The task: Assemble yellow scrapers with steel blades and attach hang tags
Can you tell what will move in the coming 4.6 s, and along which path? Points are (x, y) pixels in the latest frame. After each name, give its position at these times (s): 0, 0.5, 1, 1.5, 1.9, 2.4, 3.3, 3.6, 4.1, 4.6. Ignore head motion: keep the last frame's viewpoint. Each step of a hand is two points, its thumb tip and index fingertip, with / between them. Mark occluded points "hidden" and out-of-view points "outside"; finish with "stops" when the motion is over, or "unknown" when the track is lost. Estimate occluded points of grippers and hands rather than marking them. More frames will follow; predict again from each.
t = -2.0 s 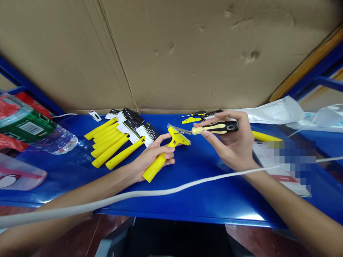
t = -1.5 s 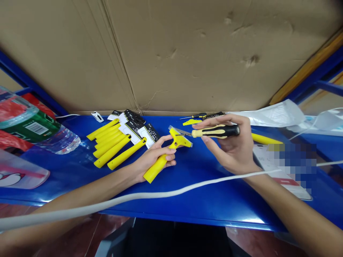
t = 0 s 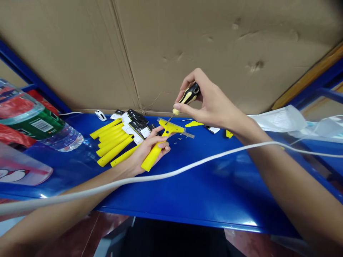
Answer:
black and cream screwdriver: (185, 101) (190, 109) (223, 121) (204, 132) (208, 129) (207, 128) (221, 120) (217, 122) (215, 123) (214, 124)
left hand: (169, 138)/(164, 124) (172, 142)/(166, 128) (174, 141)/(166, 124) (169, 137)/(160, 124) (168, 135)/(160, 123) (169, 136)/(162, 126) (170, 139)/(167, 129) stops
right hand: (172, 113)/(182, 95) (182, 117)/(190, 105) (218, 116)/(232, 113) (197, 129)/(210, 127) (204, 123)/(215, 123) (203, 124)/(214, 123) (216, 116)/(231, 116) (213, 117)/(226, 117) (209, 120)/(223, 119) (209, 120)/(222, 119)

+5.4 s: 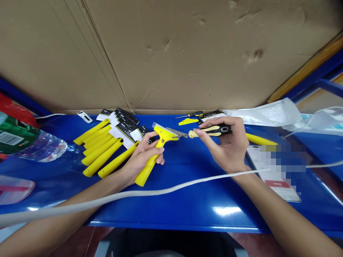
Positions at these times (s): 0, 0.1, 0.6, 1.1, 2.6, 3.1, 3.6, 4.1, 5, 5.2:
right hand: (196, 132)/(210, 125) (195, 134)/(208, 126) (196, 138)/(206, 125) (196, 135)/(204, 122) (195, 134)/(206, 121) (195, 131)/(207, 122) (196, 132)/(208, 121) (197, 131)/(207, 119) (195, 134)/(205, 123) (193, 135)/(202, 124)

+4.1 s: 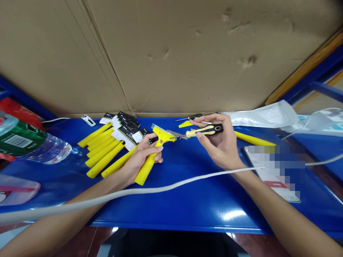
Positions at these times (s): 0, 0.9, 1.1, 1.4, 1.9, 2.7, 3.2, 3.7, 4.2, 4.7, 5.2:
yellow scraper with blade: (153, 155) (153, 155) (152, 154) (153, 155) (153, 156) (149, 151) (144, 150) (134, 141) (144, 147) (148, 150) (149, 149)
black and cream screwdriver: (202, 131) (202, 133) (200, 133) (203, 130) (206, 134) (195, 144) (196, 139) (180, 150) (182, 153) stops
black and white hang tag: (213, 117) (213, 117) (213, 117) (213, 117) (213, 117) (213, 117) (213, 117) (213, 117) (212, 117) (210, 117) (202, 104)
left hand: (166, 149)/(160, 136) (165, 148)/(159, 135) (165, 148)/(158, 135) (167, 150)/(160, 136) (166, 151)/(159, 137) (163, 147)/(150, 132) (159, 146)/(143, 130) (142, 134)/(132, 126) (151, 140)/(145, 129) (151, 136)/(159, 138) (150, 131)/(155, 136)
right hand: (196, 133)/(206, 121) (195, 136)/(203, 125) (192, 137)/(201, 126) (195, 134)/(207, 121) (191, 135)/(206, 130) (189, 143)/(193, 141) (195, 129)/(193, 140) (181, 149)/(184, 148) (206, 117)/(212, 111) (207, 121)/(219, 115) (208, 114)/(210, 111)

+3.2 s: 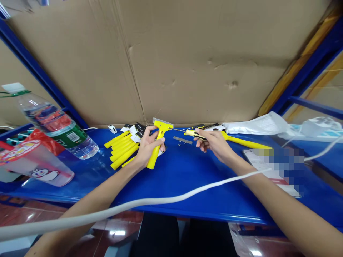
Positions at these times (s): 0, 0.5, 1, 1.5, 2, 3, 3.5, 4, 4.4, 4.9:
yellow scraper with blade: (158, 143) (151, 134) (158, 139) (160, 145) (161, 144) (145, 128) (152, 130) (176, 152) (177, 152) (183, 153)
black and cream screwdriver: (195, 134) (185, 147) (187, 150) (187, 150) (187, 150) hidden hidden hidden hidden hidden
black and white hang tag: (214, 127) (214, 127) (213, 127) (213, 128) (202, 115) (169, 150) (170, 147) (173, 143) (172, 145) (175, 143)
left hand: (169, 139)/(157, 130) (158, 128)/(150, 125) (164, 133)/(159, 128) (162, 135)/(169, 135) (162, 130)/(166, 134) (139, 117)/(142, 109) (152, 121)/(154, 119) (177, 150)/(175, 139) (172, 141)/(170, 135) (174, 145)/(173, 128)
right hand: (195, 128)/(195, 140) (186, 148)/(189, 149) (206, 125)/(212, 121) (209, 130)/(219, 125) (206, 120)/(207, 118) (175, 161)/(170, 162) (177, 147)/(174, 143) (178, 142)/(182, 140) (173, 143)/(174, 159) (176, 142)/(179, 153)

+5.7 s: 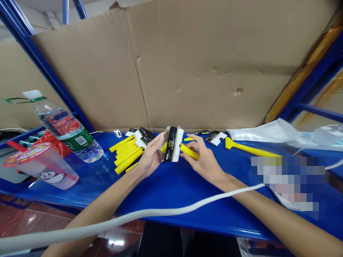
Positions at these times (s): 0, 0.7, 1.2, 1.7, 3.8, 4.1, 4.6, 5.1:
yellow scraper with blade: (184, 149) (183, 147) (182, 149) (153, 156) (149, 161) stops
black and cream screwdriver: hidden hidden hidden (190, 154) (216, 152) stops
black and white hang tag: (173, 144) (173, 138) (171, 144) (147, 134) (174, 155) stops
yellow scraper body: (249, 149) (249, 149) (249, 149) (249, 149) (224, 126) (213, 142) (204, 154) (203, 154)
left hand: (165, 134)/(174, 131) (170, 140)/(169, 135) (170, 137)/(172, 132) (151, 132)/(152, 127) outside (176, 155)/(180, 162) (185, 147)/(184, 145) (184, 146)/(181, 144)
right hand: (182, 154)/(185, 136) (183, 153)/(177, 141) (185, 153)/(176, 144) (185, 155)/(183, 150) (216, 123)/(225, 120) (201, 131)/(207, 132) (193, 140)/(195, 143) (190, 144)/(192, 145)

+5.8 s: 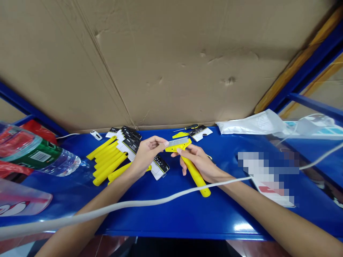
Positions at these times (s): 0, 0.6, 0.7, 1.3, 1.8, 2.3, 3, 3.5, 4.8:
yellow scraper body: (191, 166) (192, 172) (193, 173) (198, 165) (199, 165) (193, 172) stops
steel blade strip: (178, 142) (180, 148) (181, 148) (185, 141) (185, 141) (186, 147) (179, 147) stops
yellow clamp plate: (181, 135) (181, 135) (181, 135) (180, 135) (173, 128) (177, 150) (179, 153) stops
left hand: (170, 143)/(166, 144) (174, 151)/(169, 153) (174, 152)/(169, 154) (181, 138)/(182, 135) (172, 130)/(177, 128) (171, 150)/(173, 147) (173, 154)/(176, 147) (174, 156)/(177, 148) (170, 151)/(176, 147)
right hand: (176, 150)/(176, 151) (174, 151)/(176, 162) (174, 151)/(177, 164) (183, 141)/(184, 149) (184, 142)/(183, 149) (175, 153)/(177, 162) (171, 155)/(176, 167) (170, 157)/(176, 169) (173, 153)/(177, 167)

